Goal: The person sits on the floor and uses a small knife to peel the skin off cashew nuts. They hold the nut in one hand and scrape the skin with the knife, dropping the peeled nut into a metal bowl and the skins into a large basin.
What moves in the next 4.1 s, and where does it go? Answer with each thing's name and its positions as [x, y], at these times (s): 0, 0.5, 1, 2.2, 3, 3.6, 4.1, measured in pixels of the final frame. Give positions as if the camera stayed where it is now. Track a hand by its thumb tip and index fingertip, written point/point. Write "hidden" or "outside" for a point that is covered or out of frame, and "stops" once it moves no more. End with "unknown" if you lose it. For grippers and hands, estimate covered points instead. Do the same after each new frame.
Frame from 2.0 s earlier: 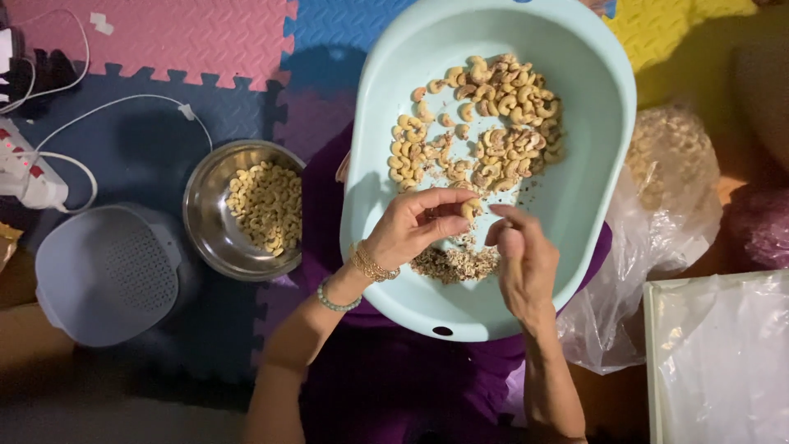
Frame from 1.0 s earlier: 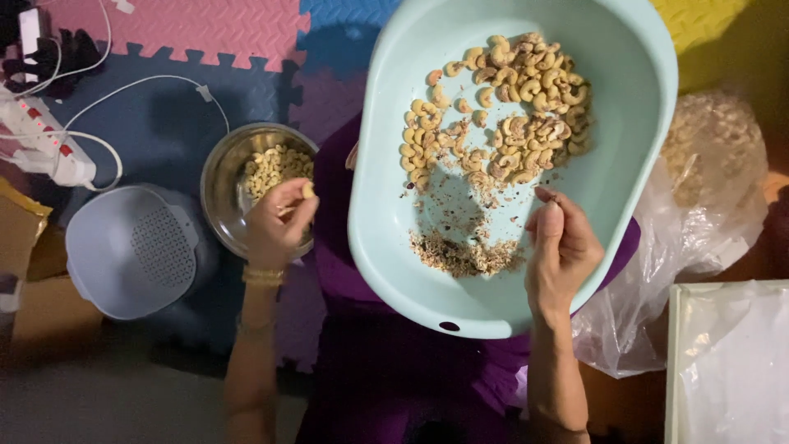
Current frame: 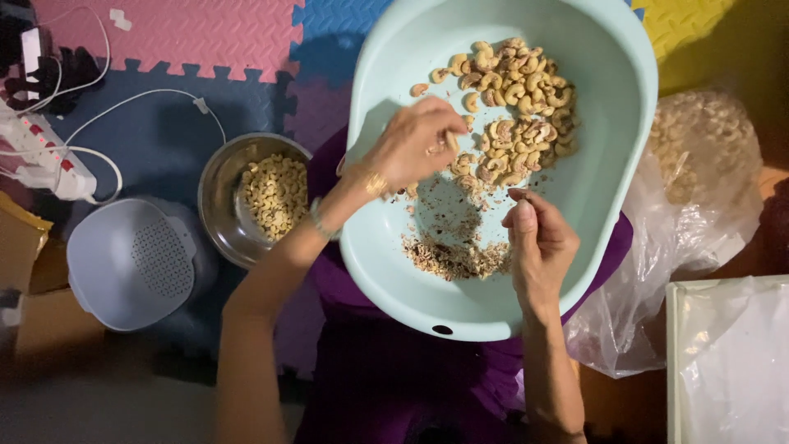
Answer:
small knife with a dark handle: [523, 210] [512, 225] [514, 226] [501, 241] stops
cashew nut with patches of skin: [451, 143] [479, 215] [476, 226] [470, 214] [473, 213] [478, 219] [468, 223]
left hand: [450, 148]/[463, 135] [475, 233]/[490, 199] [478, 235]/[493, 207] [470, 240]/[476, 202] [473, 233]/[478, 202] [476, 215]/[490, 196] [467, 242]/[478, 207]
right hand: [523, 204]/[512, 191] [489, 223]/[492, 212] [480, 221]/[487, 218] [484, 236]/[480, 226] [490, 229]/[485, 220] [474, 231]/[482, 226] [497, 233]/[486, 218]

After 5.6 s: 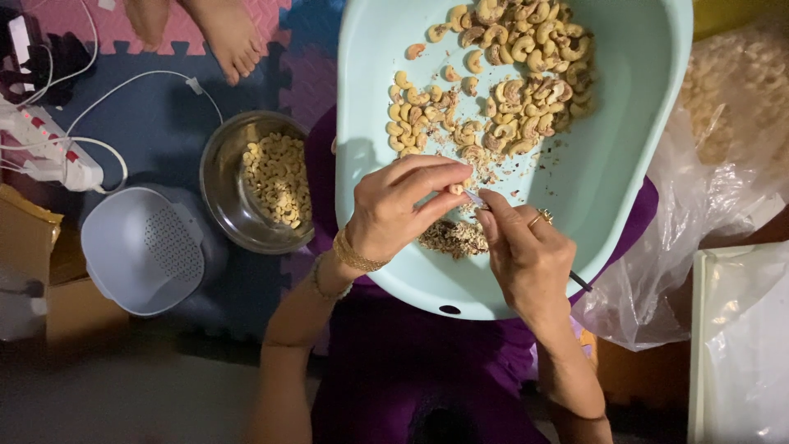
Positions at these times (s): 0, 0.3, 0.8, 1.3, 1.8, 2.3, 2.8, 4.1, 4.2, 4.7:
cashew nut with patches of skin: [456, 189] [456, 187] [455, 181] [459, 194] [457, 205] [460, 198] [463, 201] [470, 207] [471, 208] [464, 200]
left hand: [460, 197]/[469, 172] [458, 196]/[465, 170] [459, 203]/[461, 162] [454, 216]/[464, 179] [449, 230]/[462, 193] [456, 222]/[467, 180] [458, 223]/[469, 185] [470, 225]/[481, 189] [473, 227]/[486, 191] [459, 226]/[471, 185]
right hand: [486, 215]/[483, 195] [485, 211]/[478, 195] [487, 213]/[477, 200] [477, 221]/[472, 208] [486, 216]/[474, 203] [477, 221]/[472, 208] [478, 223]/[476, 213] [486, 213]/[482, 207] stops

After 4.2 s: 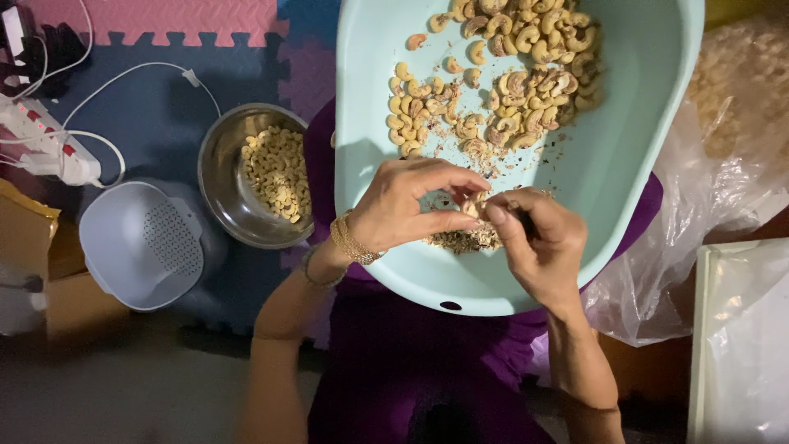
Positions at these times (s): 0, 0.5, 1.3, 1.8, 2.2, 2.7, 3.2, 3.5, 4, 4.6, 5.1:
small knife with a dark handle: [520, 217] [504, 221] [503, 218] [516, 213] [514, 210] [507, 220] [507, 219] [511, 219] [507, 217] [514, 201] [505, 214]
cashew nut with patches of skin: [473, 205] [466, 196] [468, 198] [487, 194] [479, 186] [474, 180] [473, 180] [474, 182] [472, 180] [473, 189] [470, 175]
left hand: [475, 224]/[489, 187] [460, 223]/[474, 180] [465, 223]/[473, 185] [477, 213]/[492, 179] [470, 206]/[483, 170] [469, 202]/[471, 163] [467, 201]/[469, 167] [467, 206]/[471, 173] [467, 204]/[468, 170] [466, 207]/[471, 177] [466, 199]/[463, 165]
right hand: [488, 206]/[485, 203] [493, 219]/[486, 202] [493, 216]/[479, 202] [493, 205]/[497, 184] [504, 205]/[499, 183] [495, 214]/[492, 195] [494, 213]/[491, 193] [499, 209]/[495, 192] [492, 210]/[486, 193] [506, 196]/[500, 179] [491, 206]/[488, 188]

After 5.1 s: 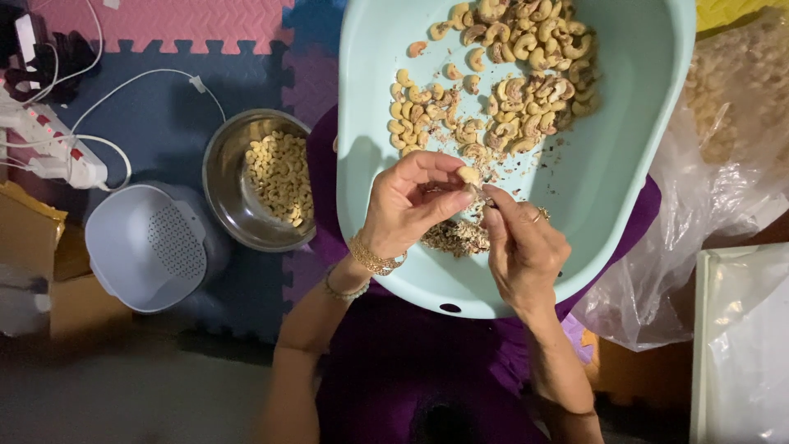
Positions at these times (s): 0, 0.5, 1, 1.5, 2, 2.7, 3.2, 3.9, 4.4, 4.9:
cashew nut with patches of skin: [469, 178] [477, 203] [470, 179] [468, 181] [476, 193] [470, 188] [471, 188] [473, 201] [467, 192] [470, 199]
left hand: [465, 201]/[462, 168] [466, 221]/[473, 195] [464, 200]/[464, 165] [462, 202]/[469, 170] [467, 211]/[483, 177] [466, 206]/[473, 171] [464, 209]/[469, 181] [464, 222]/[468, 197] [461, 215]/[465, 192] [458, 216]/[462, 198]
right hand: [490, 208]/[486, 190] [499, 193]/[494, 179] [489, 213]/[486, 196] [489, 211]/[486, 193] [493, 207]/[487, 189] [493, 212]/[488, 193] [490, 218]/[486, 200] [506, 206]/[502, 186] [491, 220]/[490, 203] [491, 217]/[484, 201]

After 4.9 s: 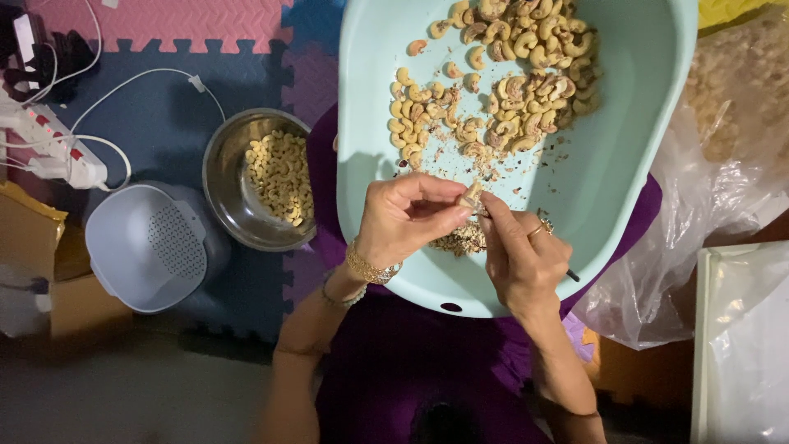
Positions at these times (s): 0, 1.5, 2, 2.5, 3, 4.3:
left hand: [459, 215]/[463, 197] [450, 204]/[465, 191] [459, 199]/[472, 182] [469, 211]/[482, 189] [474, 212]/[482, 188] [465, 230]/[469, 210]

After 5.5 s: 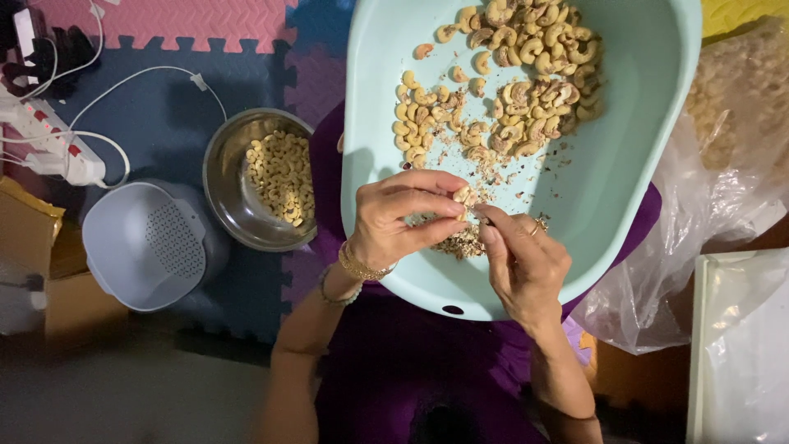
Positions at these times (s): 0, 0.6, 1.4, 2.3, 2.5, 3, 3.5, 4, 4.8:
small knife with a dark handle: [499, 228] [497, 228] [497, 226] [494, 224] [535, 203] [546, 186] [535, 185] [525, 187] [515, 189]
cashew nut with patches of skin: [464, 200] [463, 201] [454, 203] [454, 200] [438, 184] hidden hidden hidden hidden
left hand: [459, 224]/[459, 213] [461, 224]/[461, 208] [449, 222]/[444, 207] [455, 208]/[459, 196] [441, 191]/[451, 174] [351, 172]/[355, 157] [429, 152]/[430, 159] [461, 165]/[463, 167] [476, 197]/[485, 177]
right hand: [489, 228]/[481, 212] [487, 225]/[481, 211] [487, 222]/[479, 209] [486, 218]/[475, 207] [536, 197]/[521, 184] [548, 190]/[531, 177] [537, 192]/[521, 180] [525, 187]/[514, 174] [503, 197]/[500, 175]

